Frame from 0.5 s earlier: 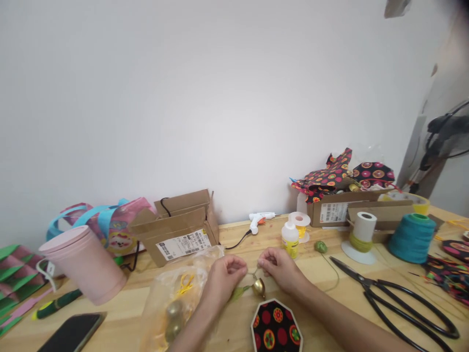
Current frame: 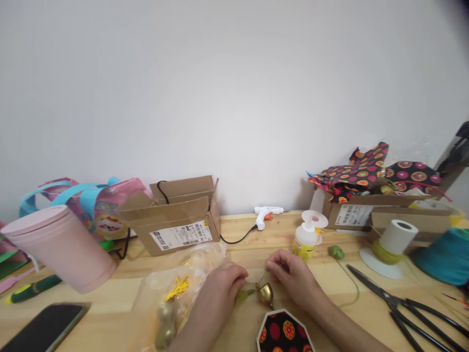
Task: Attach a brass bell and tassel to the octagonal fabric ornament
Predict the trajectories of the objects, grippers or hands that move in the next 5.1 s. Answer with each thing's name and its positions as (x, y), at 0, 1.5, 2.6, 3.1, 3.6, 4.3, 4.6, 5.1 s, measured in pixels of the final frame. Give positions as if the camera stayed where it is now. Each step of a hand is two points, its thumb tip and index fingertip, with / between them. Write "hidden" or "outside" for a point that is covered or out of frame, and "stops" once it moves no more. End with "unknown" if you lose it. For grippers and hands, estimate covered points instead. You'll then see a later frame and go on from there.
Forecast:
brass bell: (265, 293) (263, 291) (263, 287) (267, 285) (262, 287) (267, 287) (265, 283) hidden
green tassel: (243, 295) hidden hidden hidden hidden (246, 311) (248, 308) hidden
left hand: (243, 278)/(251, 283) (253, 270)/(250, 265) (254, 269)/(251, 260) (252, 267)/(255, 272) (263, 271)/(267, 272) (262, 271)/(258, 272) (260, 271)/(255, 270) (265, 274)/(261, 277)
right hand: (269, 261)/(271, 270) (269, 255)/(272, 264) (265, 276)/(262, 274) (266, 273)/(265, 268) (262, 279)/(259, 274) (263, 272)/(265, 258) (269, 268)/(266, 256) (266, 279)/(263, 281)

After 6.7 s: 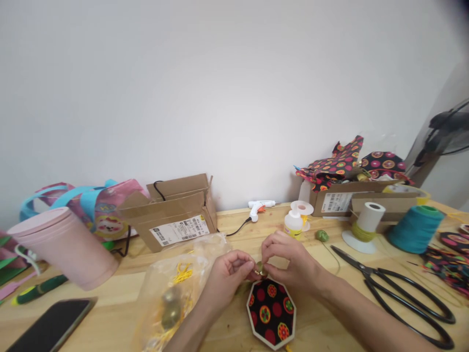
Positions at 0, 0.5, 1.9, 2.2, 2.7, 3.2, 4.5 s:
brass bell: (261, 269) (260, 268) hidden hidden (253, 266) hidden (254, 262)
octagonal fabric ornament: (271, 313) (271, 312) (270, 312) (270, 312) (268, 309) (268, 308) (267, 300)
left hand: (257, 263)/(255, 266) (258, 262)/(255, 265) (255, 260)/(254, 264) (253, 257)/(252, 261) (246, 254)/(247, 258) (258, 258)/(260, 258) (256, 258)/(251, 255)
right hand: (268, 262)/(264, 268) (269, 262)/(264, 267) (259, 269)/(257, 271) (256, 269)/(258, 273) (259, 264)/(258, 270) (253, 258)/(247, 257) (255, 255)/(257, 264)

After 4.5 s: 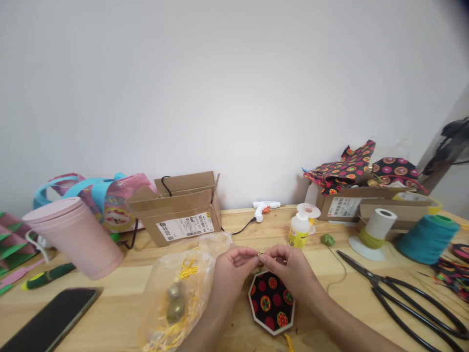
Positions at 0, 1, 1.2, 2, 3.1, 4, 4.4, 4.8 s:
left hand: (263, 258)/(257, 255) (260, 254)/(254, 251) (257, 253)/(253, 252) (262, 256)/(256, 255) (260, 259)/(259, 250) (258, 262)/(263, 253) (258, 262)/(263, 254) (260, 265)/(265, 249)
right hand: (261, 255)/(262, 264) (259, 256)/(259, 264) (262, 254)/(261, 260) (261, 252)/(263, 249) (265, 265)/(263, 247) (266, 264)/(264, 246) (264, 263)/(262, 248) (264, 259)/(262, 251)

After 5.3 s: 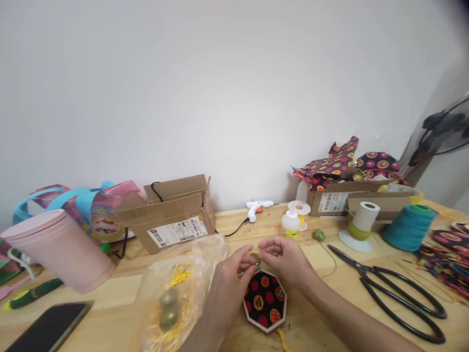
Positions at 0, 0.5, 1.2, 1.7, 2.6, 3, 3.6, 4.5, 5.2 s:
brass bell: (256, 261) (255, 261) (253, 262) (252, 263) (254, 264) (252, 262) (250, 263) (247, 274) (244, 266)
left hand: (253, 265)/(256, 248) (256, 265)/(254, 247) (248, 253)/(248, 251) (250, 257)/(249, 257) (246, 252)/(245, 257) (245, 253)/(243, 256) (247, 251)/(246, 253) (248, 253)/(244, 250) (244, 251)/(239, 245)
right hand: (259, 254)/(259, 249) (254, 258)/(255, 250) (261, 260)/(251, 257) (260, 262)/(255, 266) (254, 267)/(253, 265) (258, 262)/(257, 267) (259, 256)/(258, 261) (251, 286)/(243, 260) (247, 277)/(243, 255)

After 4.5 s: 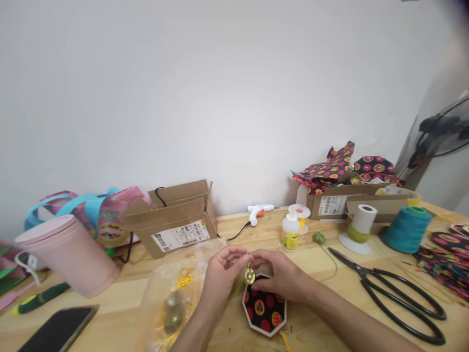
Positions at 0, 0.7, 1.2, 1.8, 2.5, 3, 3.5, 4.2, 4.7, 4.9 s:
brass bell: (249, 277) (246, 269) (247, 270) (247, 269) (243, 262) (242, 261) (243, 263) (242, 273) stops
left hand: (250, 256)/(246, 253) (246, 254)/(241, 248) (247, 255)/(243, 249) (248, 257)/(243, 251) (236, 251)/(234, 245) (232, 251)/(232, 244) (242, 253)/(236, 246) (242, 259)/(236, 254) (237, 258)/(230, 254) (239, 259)/(232, 254)
right hand: (254, 289)/(245, 263) (249, 280)/(245, 258) (250, 281)/(247, 259) (250, 279)/(246, 258) (245, 270)/(243, 257) (245, 275)/(243, 254) (247, 272)/(244, 255) (250, 266)/(247, 259) stops

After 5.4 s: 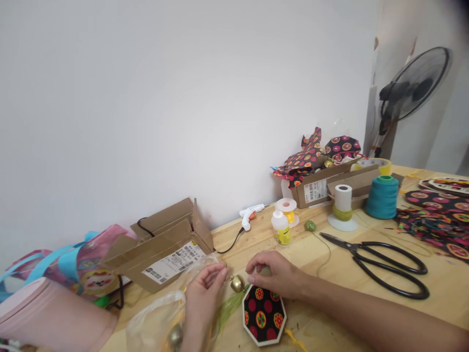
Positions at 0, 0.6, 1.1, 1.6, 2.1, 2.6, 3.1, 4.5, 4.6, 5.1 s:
left hand: (229, 270)/(224, 266) (233, 273)/(227, 270) (233, 274)/(229, 271) (230, 270)/(227, 267) (231, 269)/(229, 266) (233, 270)/(227, 258) (233, 269)/(230, 260) (247, 281)/(243, 270) (246, 281)/(242, 271) (245, 281)/(235, 262)
right hand: (250, 278)/(247, 275) (253, 303)/(253, 293) (235, 287)/(241, 285) (238, 278)/(239, 281) (229, 274)/(226, 268) (229, 272)/(230, 274) (232, 265)/(236, 270) (236, 258)/(240, 263) (236, 257)/(241, 262) (237, 279)/(239, 266)

